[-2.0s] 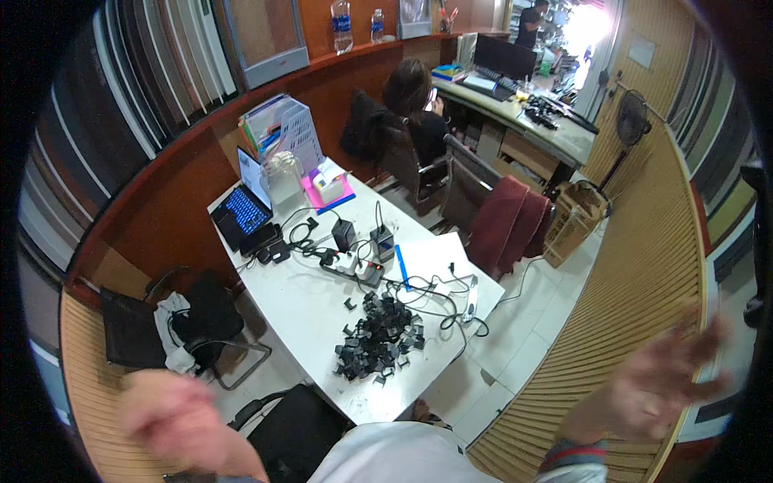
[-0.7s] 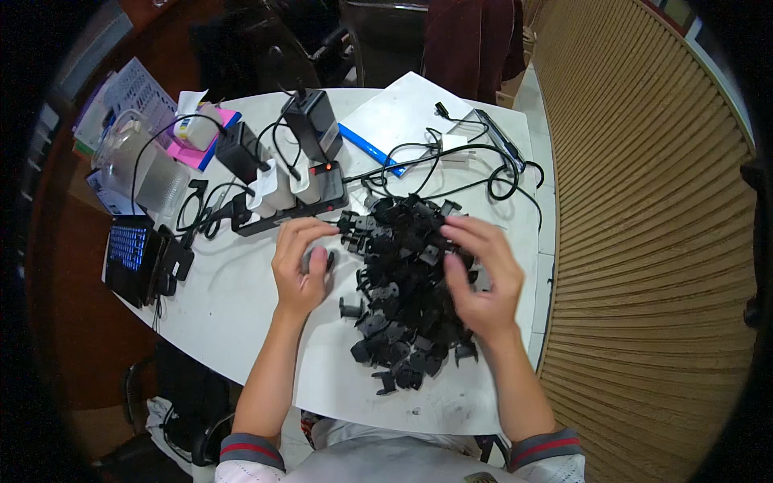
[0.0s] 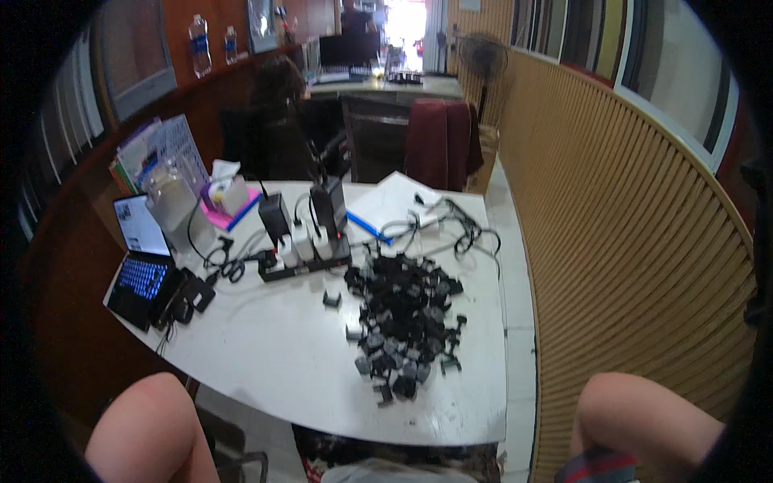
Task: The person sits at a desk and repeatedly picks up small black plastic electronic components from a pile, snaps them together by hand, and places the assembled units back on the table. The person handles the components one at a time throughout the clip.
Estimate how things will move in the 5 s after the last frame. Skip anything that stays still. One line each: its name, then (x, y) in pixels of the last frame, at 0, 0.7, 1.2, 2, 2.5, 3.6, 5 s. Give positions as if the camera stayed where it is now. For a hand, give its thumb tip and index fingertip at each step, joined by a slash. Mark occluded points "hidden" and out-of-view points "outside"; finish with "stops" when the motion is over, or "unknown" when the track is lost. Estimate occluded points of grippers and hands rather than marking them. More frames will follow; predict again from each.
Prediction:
small black plastic clip: hidden hidden hidden hidden hidden (374, 275) (354, 277)
left hand: outside/(216, 343) (266, 250)/(281, 218) (360, 302)/(359, 277) (374, 305)/(372, 283) (379, 304)/(393, 284) (367, 273)/(369, 262) (366, 272)/(369, 271)

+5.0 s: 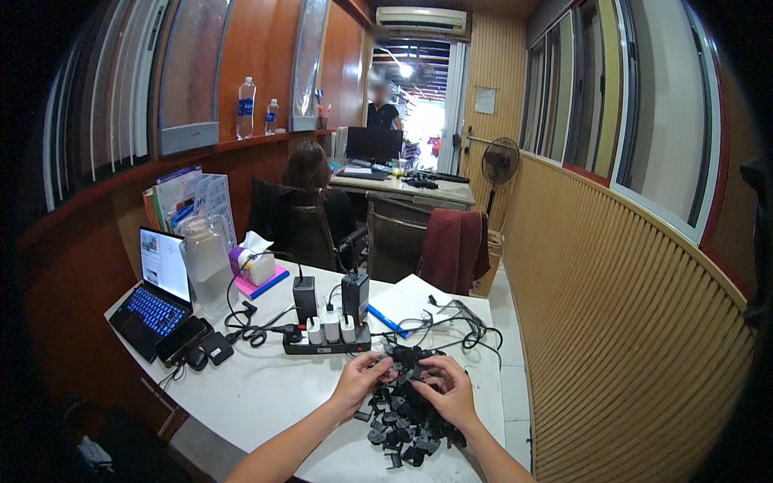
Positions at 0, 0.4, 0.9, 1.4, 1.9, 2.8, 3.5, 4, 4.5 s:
small black plastic clip: (376, 362) (367, 359) (375, 362) (367, 366) (382, 367) (400, 374) (397, 382) (400, 384) hidden
small black plastic clip: (420, 372) (423, 372) (435, 364) (432, 372) (424, 378) (414, 377) (409, 381) (411, 383) (413, 389)
left hand: (387, 359)/(389, 359) (381, 354)/(378, 362) (372, 353)/(380, 358) (367, 352)/(373, 357) (387, 379)/(394, 364) (403, 386)/(404, 372) (401, 389)/(404, 372) (404, 393)/(401, 376) (407, 399)/(410, 381)
right hand: (415, 385)/(421, 362) (420, 382)/(422, 361) (439, 367)/(441, 348) (422, 385)/(424, 372) (422, 385)/(422, 375) (416, 381)/(413, 361) (415, 383)/(413, 368) (413, 386)/(410, 372) (415, 395)/(415, 379)

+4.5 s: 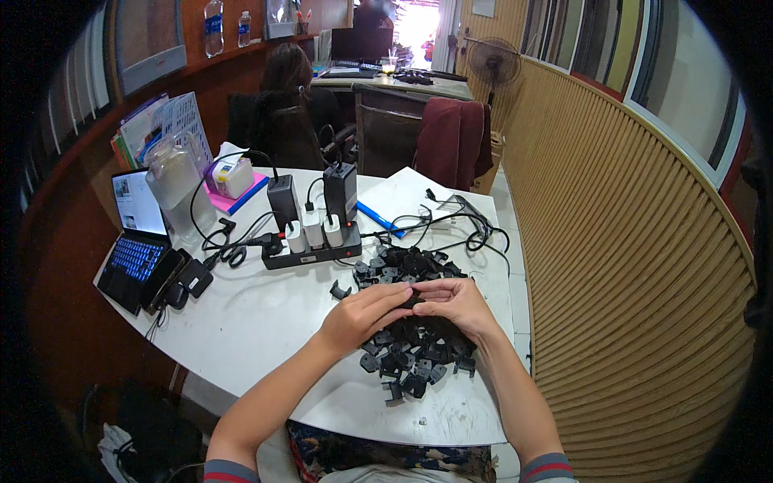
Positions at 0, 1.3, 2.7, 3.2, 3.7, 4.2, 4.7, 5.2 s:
small black plastic clip: hidden hidden hidden (371, 291) (385, 295) (387, 292) (385, 291) (386, 298)
small black plastic clip: (412, 301) hidden hidden (377, 282) (394, 293) (396, 290) (394, 289) (397, 295)
small black plastic clip: hidden hidden (447, 279) (420, 278) (409, 284) (415, 283) (410, 282) (409, 293)
left hand: (405, 315)/(408, 292) (375, 279)/(379, 256) (357, 268)/(351, 252) (389, 290)/(384, 270) (401, 300)/(398, 281) (400, 298)/(398, 280) (399, 302)/(397, 283) (401, 306)/(399, 287)
right hand: (415, 309)/(414, 288) (403, 322)/(400, 306) (428, 280)/(431, 282) (408, 295)/(416, 264) (417, 285)/(402, 266) (418, 288)/(408, 261) (415, 292)/(406, 267) (412, 295)/(405, 271)

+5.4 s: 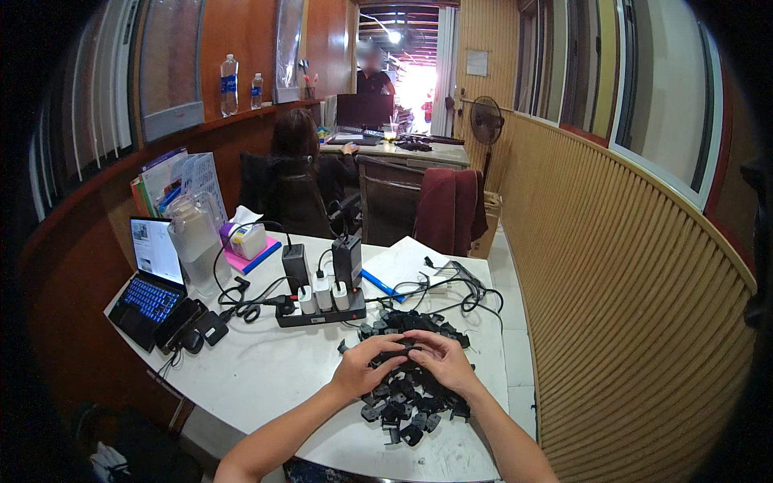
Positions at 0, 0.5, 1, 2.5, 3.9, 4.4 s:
small black plastic clip: (386, 356) hidden hidden (363, 330) (374, 349) (375, 352)
small black plastic clip: (396, 354) hidden hidden (370, 327) (381, 344) (383, 350)
small black plastic clip: (407, 349) (405, 354) (407, 360) (377, 326) (389, 342) (391, 348)
left hand: (402, 362)/(400, 346) (404, 365)/(405, 341) (405, 373)/(409, 353) (376, 334)/(370, 320) (396, 350)/(393, 334) (398, 354)/(397, 340)
right hand: (410, 352)/(404, 334) (412, 359)/(408, 338) (414, 366)/(408, 342) (420, 367)/(417, 360) (415, 345)/(416, 321) (411, 349)/(406, 334)

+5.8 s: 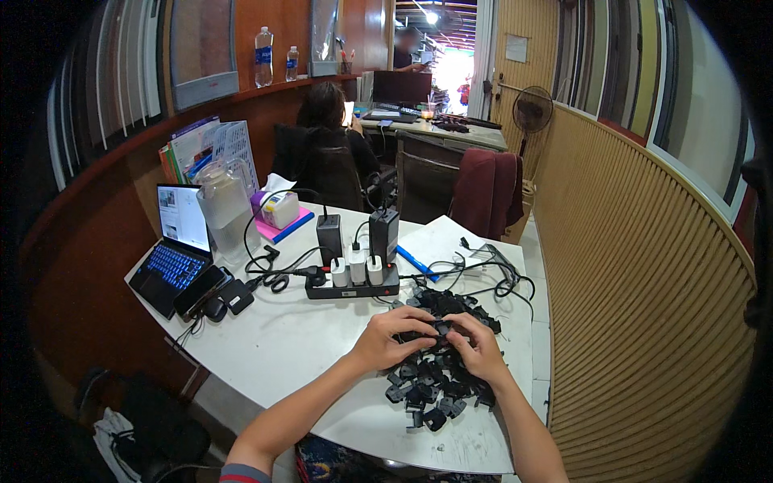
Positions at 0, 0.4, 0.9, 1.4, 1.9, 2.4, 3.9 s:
small black plastic clip: hidden hidden hidden hidden (406, 333) (408, 316) (400, 324)
small black plastic clip: hidden hidden hidden hidden (414, 332) (416, 313) (405, 319)
small black plastic clip: hidden hidden hidden hidden (423, 332) (424, 310) (411, 315)
small black plastic clip: (442, 328) (439, 329) (438, 330) (438, 324) (439, 329) (439, 307) (418, 312)
left hand: (431, 344)/(435, 331) (431, 345)/(434, 333) (426, 345)/(431, 332) (428, 340)/(429, 326) (430, 342)/(431, 326) (423, 321)/(427, 298) (419, 323)/(413, 309)
right hand: (446, 335)/(443, 319) (444, 336)/(444, 320) (442, 338)/(442, 320) (442, 331)/(438, 318) (441, 336)/(437, 322) (453, 327)/(453, 304) (447, 329)/(445, 311)

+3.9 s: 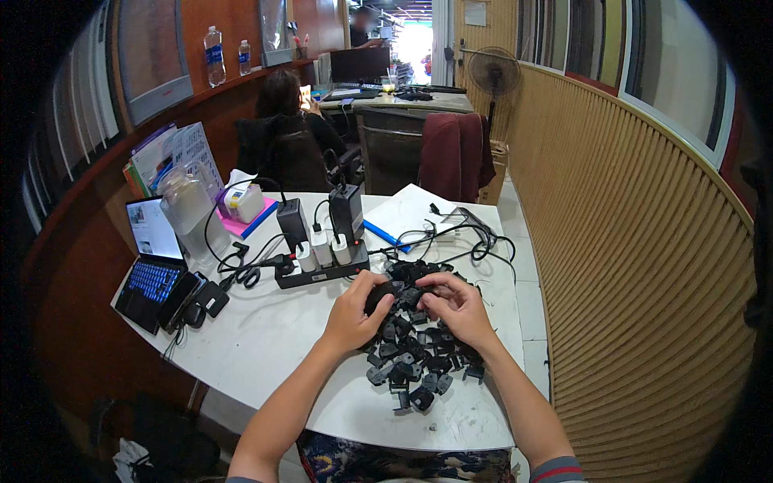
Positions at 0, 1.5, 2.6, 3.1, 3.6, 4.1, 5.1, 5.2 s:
small black plastic clip: (372, 302) (391, 314) (347, 289) (353, 292) (367, 298) (371, 294) (387, 311) (388, 312)
small black plastic clip: (377, 296) (396, 311) (352, 283) (359, 286) (373, 293) (378, 291) (394, 308) (393, 309)
small black plastic clip: (383, 291) (402, 308) (358, 278) (366, 281) (380, 289) (386, 288) (399, 306) (399, 307)
small black plastic clip: (389, 287) (408, 307) (364, 273) (373, 277) (387, 287) (393, 287) (405, 304) (405, 305)
small black plastic clip: (425, 290) (417, 304) (370, 270) (380, 275) (395, 285) (400, 287) (410, 303) (410, 304)
small black plastic clip: hidden hidden (451, 313) (448, 315) (426, 293) (417, 292) (419, 301) (418, 303)
left hand: (391, 298)/(384, 284) (408, 319)/(413, 297) (371, 280)/(355, 269) (381, 285)/(362, 274) (392, 298)/(376, 280) (391, 298)/(377, 279) (403, 316)/(396, 296) (402, 317)/(395, 298)
right hand: (422, 301)/(418, 282) (418, 309)/(413, 290) (443, 322)/(441, 309) (435, 327)/(439, 315) (423, 302)/(425, 275) (420, 307)/(422, 276) (415, 305)/(407, 288) (414, 308)/(408, 289)

